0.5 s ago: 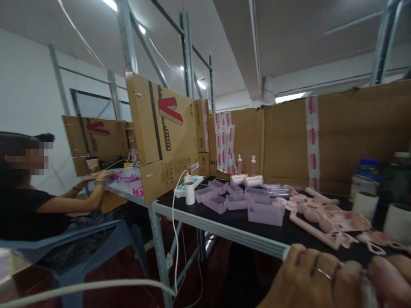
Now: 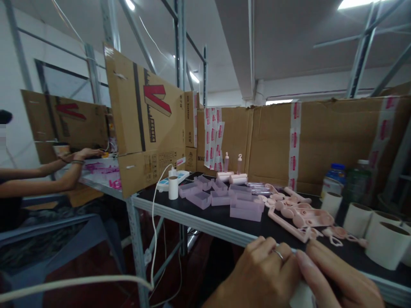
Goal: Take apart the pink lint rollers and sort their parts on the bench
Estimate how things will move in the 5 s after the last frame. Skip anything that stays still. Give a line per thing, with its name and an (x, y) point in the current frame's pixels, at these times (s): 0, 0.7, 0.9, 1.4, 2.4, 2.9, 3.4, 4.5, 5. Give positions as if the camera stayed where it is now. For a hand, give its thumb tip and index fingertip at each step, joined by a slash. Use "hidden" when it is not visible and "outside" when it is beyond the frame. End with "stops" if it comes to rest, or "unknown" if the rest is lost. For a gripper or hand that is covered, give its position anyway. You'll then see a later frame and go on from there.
white lint roll: (302, 293) (234, 216) (250, 220) (263, 212) (277, 182) (279, 173) (265, 155) (217, 168) (220, 169)
pink roller holder: hidden (274, 268) (273, 261) (280, 246) (299, 218) (298, 192) (304, 179) (380, 274) (373, 251)
translucent purple handle with pink loop: hidden hidden hidden hidden (324, 255) hidden hidden outside (374, 277)
left hand: (310, 284)/(299, 271) (221, 198)/(232, 202) (233, 199)/(243, 204) (255, 203)/(244, 200) (269, 173)/(263, 175) (278, 158)/(275, 161) (261, 144)/(257, 145) (220, 160)/(218, 158) (223, 145)/(222, 143)

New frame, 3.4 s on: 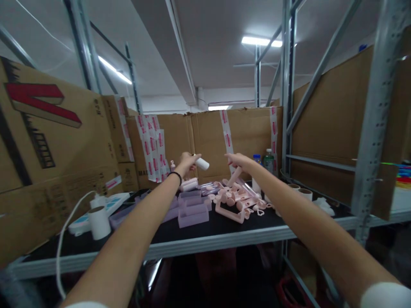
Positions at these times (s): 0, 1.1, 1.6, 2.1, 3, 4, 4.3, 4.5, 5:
white lint roll: (201, 163) (159, 186) stops
pink roller holder: (235, 176) (267, 238) (263, 224) (249, 246) (215, 258) (215, 251) (213, 261) (210, 264) (207, 266)
translucent purple handle with pink loop: hidden (272, 262) (264, 243) (246, 247) (224, 258) (215, 251) hidden hidden hidden
left hand: (199, 153)/(197, 154) (163, 176)/(161, 174) (162, 160)/(161, 157) (247, 273)/(250, 250) (229, 275)/(232, 265) (214, 262)/(214, 225) (220, 278)/(229, 250) (224, 274)/(230, 249) (221, 274)/(220, 251)
right hand: (225, 155)/(227, 162) (271, 195)/(268, 213) (279, 186)/(274, 205) (293, 212)/(286, 249) (231, 301)/(212, 245) (222, 271)/(218, 250) (228, 269)/(223, 259) (226, 277)/(222, 262) (225, 273)/(219, 257)

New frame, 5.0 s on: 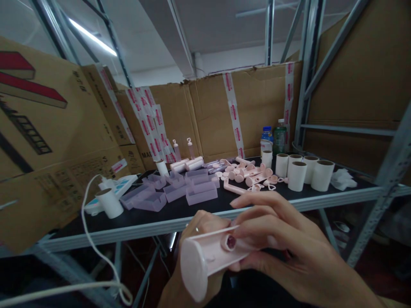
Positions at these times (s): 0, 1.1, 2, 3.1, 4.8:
pink roller holder: (218, 252) (215, 234) (212, 238) (163, 210) (243, 159)
translucent purple handle with pink loop: hidden hidden hidden (115, 189) (176, 206)
left hand: (236, 262)/(232, 233) (232, 252)/(230, 233) (232, 256)/(227, 237) (104, 200)/(89, 203) (170, 207)/(178, 206)
right hand: (241, 259)/(232, 244) (235, 251)/(229, 242) (230, 256)/(226, 243) (163, 206)/(162, 195) (242, 154)/(246, 149)

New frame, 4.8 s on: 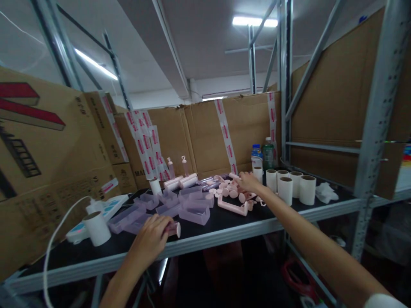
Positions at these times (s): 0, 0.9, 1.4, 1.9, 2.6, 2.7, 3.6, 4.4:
pink roller holder: (236, 178) (238, 176) (241, 180) (246, 181) hidden hidden hidden hidden
translucent purple handle with pink loop: (170, 229) (207, 166) hidden hidden hidden hidden hidden hidden
pink lint roller with heart loop: (188, 179) (188, 179) (188, 179) (191, 178) (205, 158) (199, 159) (142, 172) (203, 206)
translucent purple roller cover: (189, 182) hidden hidden (191, 182) (207, 165) (202, 167) hidden hidden
left hand: (165, 231)/(172, 229) (217, 165)/(215, 165) (216, 167)/(214, 165) (189, 163)/(185, 163) (194, 138)/(195, 143) (187, 137)/(187, 142) (135, 149)/(137, 155) (207, 203)/(204, 196)
right hand: (235, 173)/(239, 168) (236, 177)/(240, 179) (248, 180)/(243, 176) (263, 187)/(257, 185) (212, 168)/(221, 156) (204, 165)/(210, 158) unknown

